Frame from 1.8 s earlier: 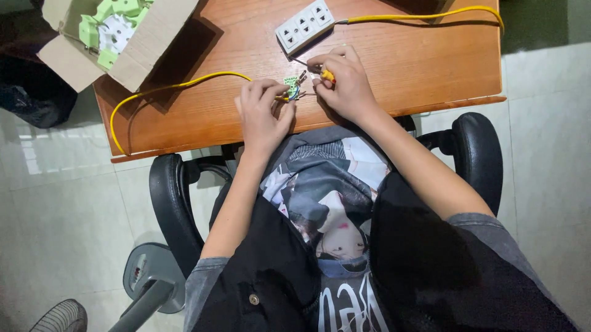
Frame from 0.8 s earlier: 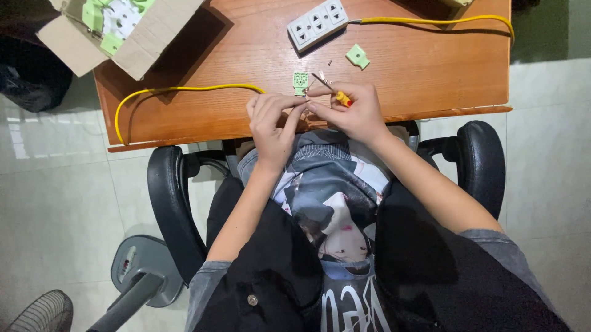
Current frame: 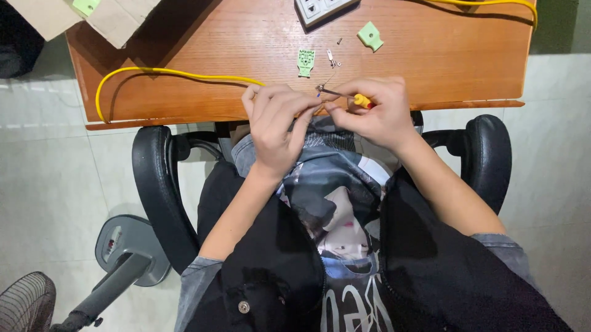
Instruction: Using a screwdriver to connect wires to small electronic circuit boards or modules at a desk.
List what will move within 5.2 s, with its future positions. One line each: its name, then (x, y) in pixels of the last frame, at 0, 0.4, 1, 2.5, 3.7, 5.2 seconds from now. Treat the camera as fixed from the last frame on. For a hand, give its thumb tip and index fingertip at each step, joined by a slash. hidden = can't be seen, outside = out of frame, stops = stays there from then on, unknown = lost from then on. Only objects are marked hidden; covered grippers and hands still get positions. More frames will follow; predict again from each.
yellow-handled screwdriver: (355, 98) (355, 102) (359, 99) (359, 96) (342, 105) (348, 110)
left hand: (315, 100)/(320, 100) (316, 105)/(323, 103) (314, 101)/(318, 102) (317, 107)/(323, 109) (307, 115)/(310, 116) (304, 114)/(305, 114)
right hand: (328, 105)/(328, 97) (331, 105)/(331, 102) (329, 105)/(326, 106) (339, 110)/(340, 109) (315, 113)/(314, 113) (323, 115)/(322, 111)

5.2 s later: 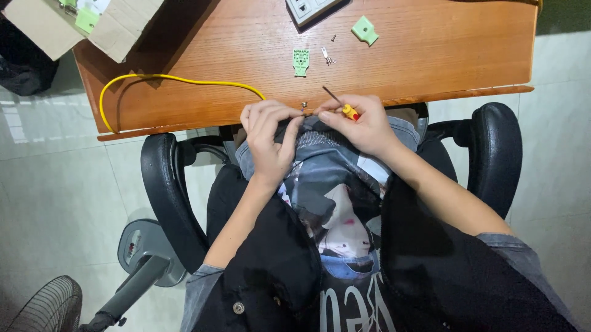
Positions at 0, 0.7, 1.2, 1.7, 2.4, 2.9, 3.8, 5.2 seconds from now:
yellow-handled screwdriver: (344, 107) (331, 116) (332, 100) (337, 101) (330, 110) (335, 107) (387, 140) (327, 89)
yellow power cable: (196, 82) (196, 82) (191, 82) (189, 79) (193, 84) (195, 85) (256, 90) (171, 83)
left hand: (300, 114)/(301, 114) (305, 115)/(308, 117) (302, 107)/(303, 110) (297, 108)/(298, 109) (303, 114)/(305, 115) (299, 113)/(301, 114) (368, 136)/(363, 135) (297, 102)/(297, 102)
right hand: (320, 114)/(318, 110) (318, 116)/(317, 112) (314, 100)/(316, 102) (309, 105)/(313, 101) (317, 110)/(312, 112) (313, 108)/(309, 107) (377, 144)/(375, 132) (310, 97)/(307, 94)

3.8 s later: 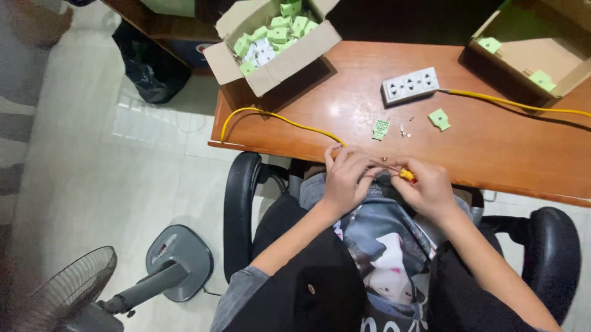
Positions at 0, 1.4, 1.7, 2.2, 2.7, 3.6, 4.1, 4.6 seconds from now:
yellow-handled screwdriver: (400, 172) (350, 123) (353, 121) (357, 116) (366, 95) (362, 99) (362, 101) (355, 114)
yellow power cable: (286, 120) (223, 110) (222, 109) (220, 105) (218, 88) (218, 82) stops
metal plug prong: (403, 131) (403, 131) (403, 131) (403, 131) (403, 131) (345, 110) (345, 114) (342, 123)
left hand: (383, 167)/(380, 165) (325, 132)/(325, 132) (322, 131)/(322, 132) (323, 126)/(322, 129) (324, 114)/(325, 113) (325, 113)/(324, 110) stops
right hand: (391, 174)/(390, 164) (335, 129)/(333, 126) (329, 128)/(330, 127) (337, 119)/(339, 113) (353, 102)/(359, 93) (353, 107)/(344, 95) (348, 112)/(346, 100) (347, 124)/(342, 116)

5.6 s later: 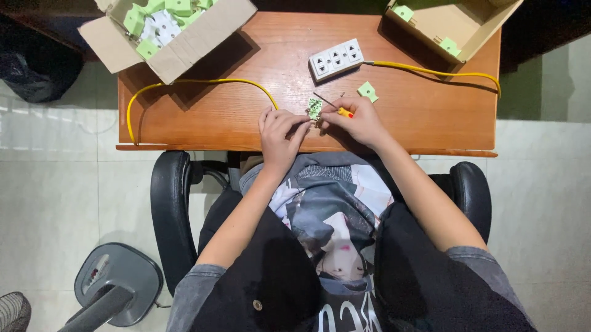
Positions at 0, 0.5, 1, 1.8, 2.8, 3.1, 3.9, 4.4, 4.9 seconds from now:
yellow-handled screwdriver: (338, 109) (335, 109) (332, 110) (332, 106) (331, 101) (328, 101) (356, 126) (360, 122) (344, 105)
yellow power cable: (209, 80) (210, 83) (211, 83) (214, 86) (215, 93) (214, 94) (209, 89) (209, 85) (209, 84)
right hand: (320, 117)/(319, 112) (319, 114)/(319, 116) (316, 118)/(315, 114) (314, 116)/(325, 109) (314, 110)/(324, 105) (314, 116)/(320, 107) (353, 129)/(352, 121) (355, 125)/(355, 116) (333, 124)/(327, 112)

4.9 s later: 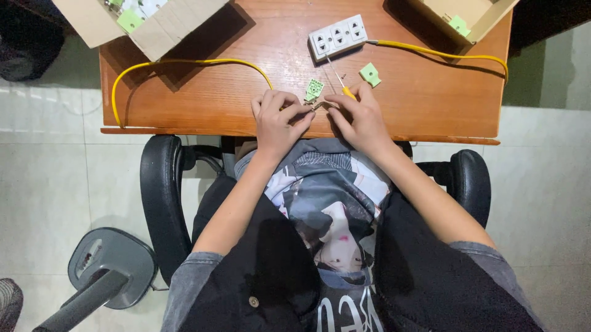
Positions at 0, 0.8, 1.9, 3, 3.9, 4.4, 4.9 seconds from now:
yellow-handled screwdriver: (344, 89) (330, 94) (354, 106) (345, 103) (353, 104) (349, 110) (347, 111)
right hand: (332, 109)/(326, 96) (325, 105)/(325, 107) (349, 112)/(350, 103) (332, 103)/(337, 105) (339, 101)/(335, 97) (328, 108)/(325, 107) (325, 109)/(325, 109)

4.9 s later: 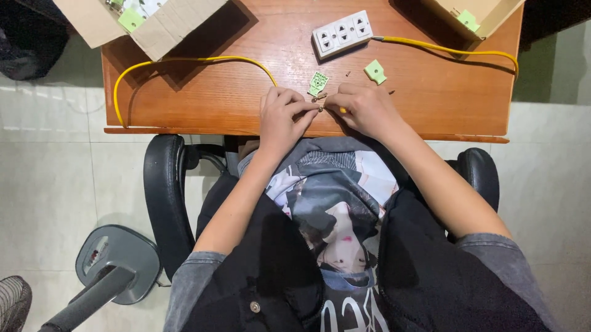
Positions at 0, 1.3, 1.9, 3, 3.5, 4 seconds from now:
yellow-handled screwdriver: (353, 106) (344, 116) (342, 113) (340, 101) (332, 102) (310, 151)
right hand: (330, 104)/(329, 105) (326, 112)/(325, 111) (327, 112)/(324, 111) (333, 103)/(335, 97) (308, 109)/(328, 80) (334, 139)/(328, 122)

